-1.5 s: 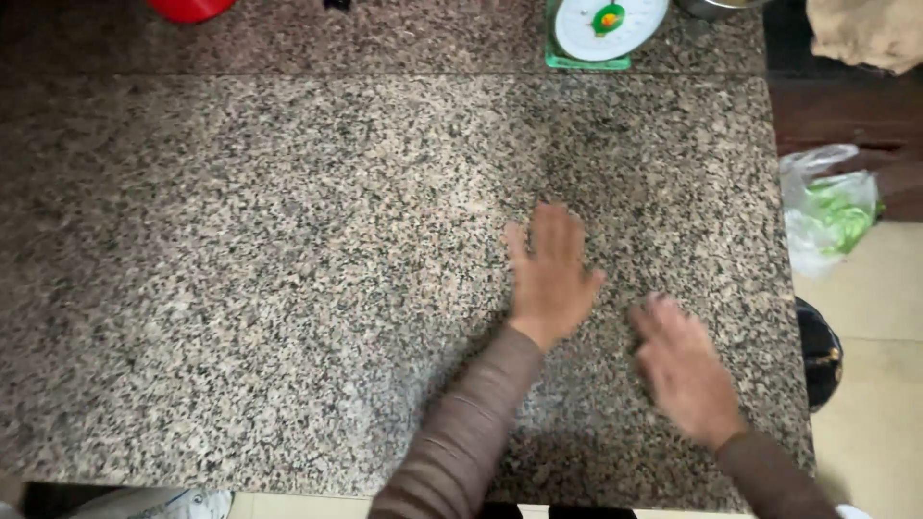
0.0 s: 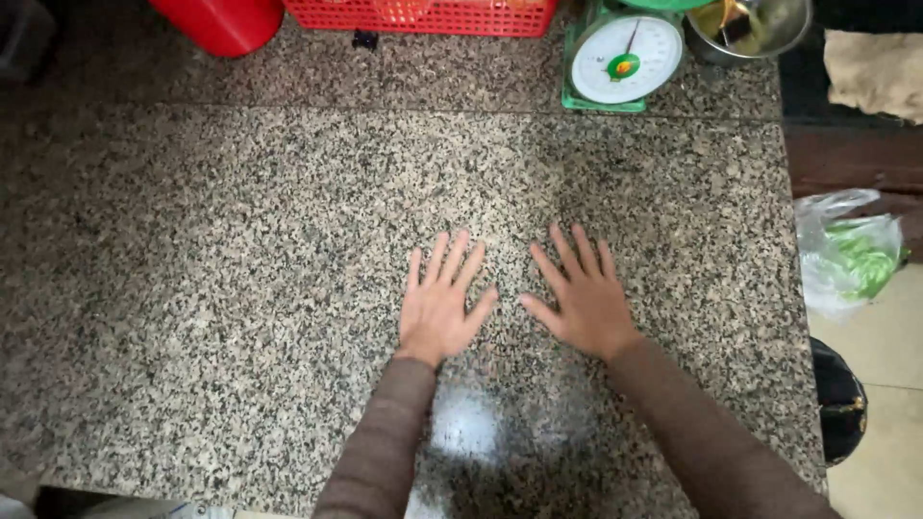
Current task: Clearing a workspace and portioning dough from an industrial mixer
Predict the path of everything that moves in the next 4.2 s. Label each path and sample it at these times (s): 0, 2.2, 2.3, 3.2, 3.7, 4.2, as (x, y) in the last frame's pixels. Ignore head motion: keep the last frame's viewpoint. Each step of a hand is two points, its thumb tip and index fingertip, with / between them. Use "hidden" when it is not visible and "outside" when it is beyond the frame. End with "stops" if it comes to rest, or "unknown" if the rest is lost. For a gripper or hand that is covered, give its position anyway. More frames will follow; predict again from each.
left hand: (497, 291)/(484, 248) (774, 42)/(751, 17) (773, 76)/(754, 73) outside outside unknown

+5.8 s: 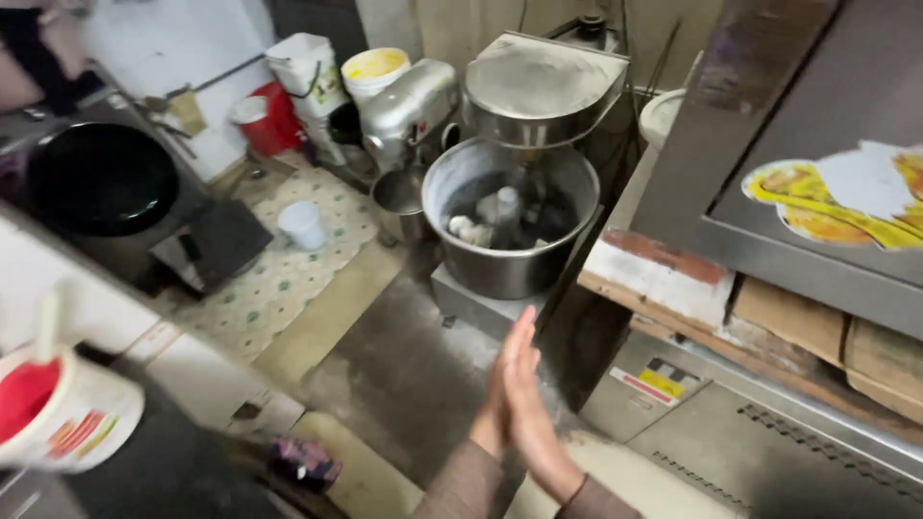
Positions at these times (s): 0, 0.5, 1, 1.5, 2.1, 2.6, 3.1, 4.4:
small pinch of white dough: hidden hidden hidden hidden hidden hidden (508, 250) (451, 174)
left hand: (506, 329)/(503, 305) (415, 224)/(419, 219) (399, 188)/(424, 188) (394, 166)/(410, 178) (388, 186)/(399, 199) (381, 227)/(392, 239) (440, 204)/(444, 207) (442, 162)/(447, 167)
right hand: (532, 358)/(526, 323) (418, 198)/(415, 203) (411, 183)/(419, 181) (458, 229)/(461, 235) (479, 259)/(493, 269) (503, 278)/(511, 282) (500, 253)/(505, 261) (454, 185)/(460, 187)

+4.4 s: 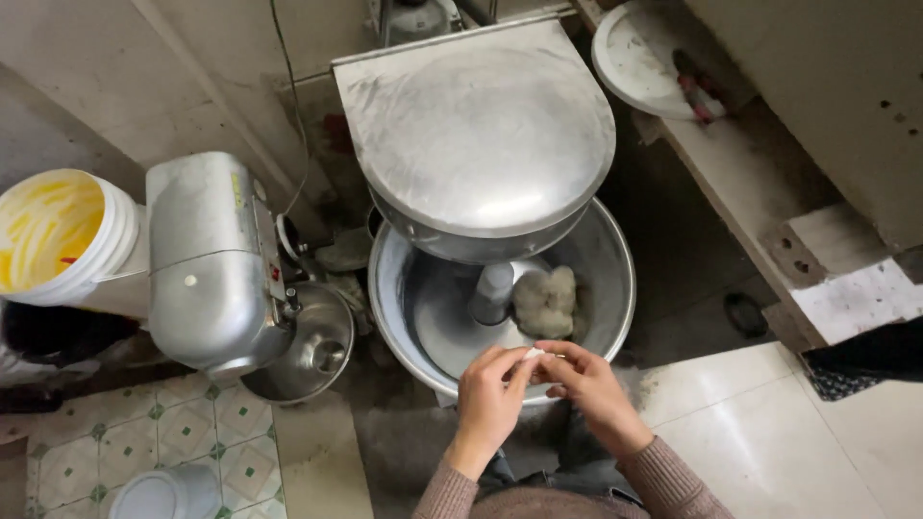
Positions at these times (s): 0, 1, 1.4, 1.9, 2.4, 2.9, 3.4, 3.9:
small pinch of white dough: (534, 353) (530, 356) (533, 366) (577, 339) (593, 328) (539, 358) (544, 348) (551, 338)
small flattened dough scrap: hidden hidden (511, 353) (485, 232) (487, 220) stops
left hand: (531, 360)/(535, 356) (535, 360)/(537, 357) (508, 349)/(509, 348) (478, 238)/(482, 214) (553, 281)/(557, 268) (543, 359)/(541, 359) (473, 338)/(474, 342) (530, 344)/(534, 324)
right hand: (544, 361)/(535, 349) (535, 358)/(539, 373) (539, 365)/(543, 382) (583, 344)/(571, 349) (596, 332)/(588, 315) (536, 360)/(535, 370) (552, 346)/(536, 347) (557, 339)/(553, 329)

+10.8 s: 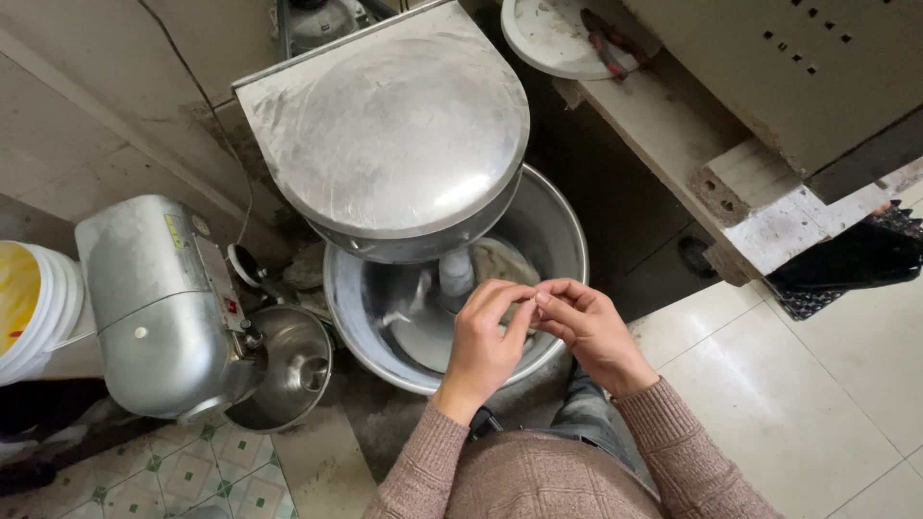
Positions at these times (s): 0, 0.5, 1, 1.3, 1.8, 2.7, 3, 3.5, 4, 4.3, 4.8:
small pinch of white dough: (537, 297) (534, 298) (535, 298) (534, 301) (530, 302) (533, 309) (536, 311) (535, 316) (534, 318) (531, 330) (506, 369)
left hand: (529, 297)/(535, 297) (531, 300)/(537, 301) (531, 302)/(532, 296) (525, 300)/(533, 298) (529, 303)/(528, 300) (530, 308)/(527, 308) (525, 308)/(534, 305) (537, 321)/(537, 310) (532, 324)/(537, 310) (531, 344)/(535, 325) (488, 377)/(495, 374)
right hand: (534, 293)/(530, 290) (537, 292)/(531, 292) (538, 294)/(535, 285) (537, 293)/(529, 294) (534, 295)/(530, 294) (537, 304)/(531, 301) (539, 304)/(531, 302) (541, 302)/(529, 295) (544, 308)/(527, 294) (532, 330)/(520, 310) (516, 366)/(497, 356)

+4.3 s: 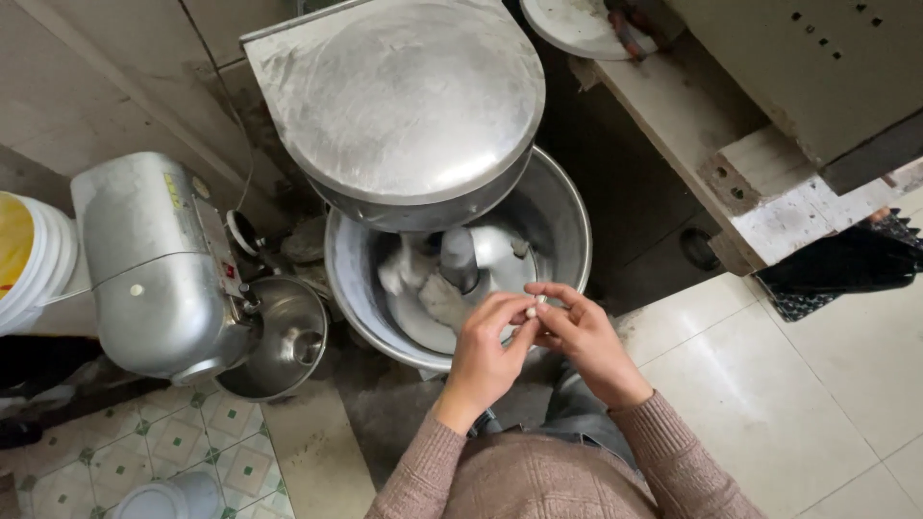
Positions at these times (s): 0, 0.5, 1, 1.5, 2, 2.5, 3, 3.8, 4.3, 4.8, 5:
small pinch of white dough: (535, 306) (508, 342) (453, 332) hidden hidden hidden hidden hidden hidden hidden hidden
small pinch of white dough: hidden hidden hidden hidden hidden hidden hidden (496, 323) (518, 331) (582, 381) (614, 366)
left hand: (534, 318)/(540, 299) (490, 349)/(496, 347) (463, 359)/(468, 368) (616, 392)/(586, 348) (477, 348)/(494, 312) (393, 386)/(416, 351) (410, 412)/(416, 402) (436, 387)/(436, 373) (518, 336)/(517, 338) (507, 344)/(507, 342) (510, 363)/(506, 354)
right hand: (536, 306)/(525, 287) (518, 339)/(499, 330) (640, 354)/(618, 354) (595, 348)/(566, 332) (472, 372)/(452, 327) (472, 336)/(466, 328) (465, 311)/(443, 311) (497, 321)/(498, 327) (522, 337)/(514, 319) (581, 375)/(579, 396) (618, 368)/(595, 359)

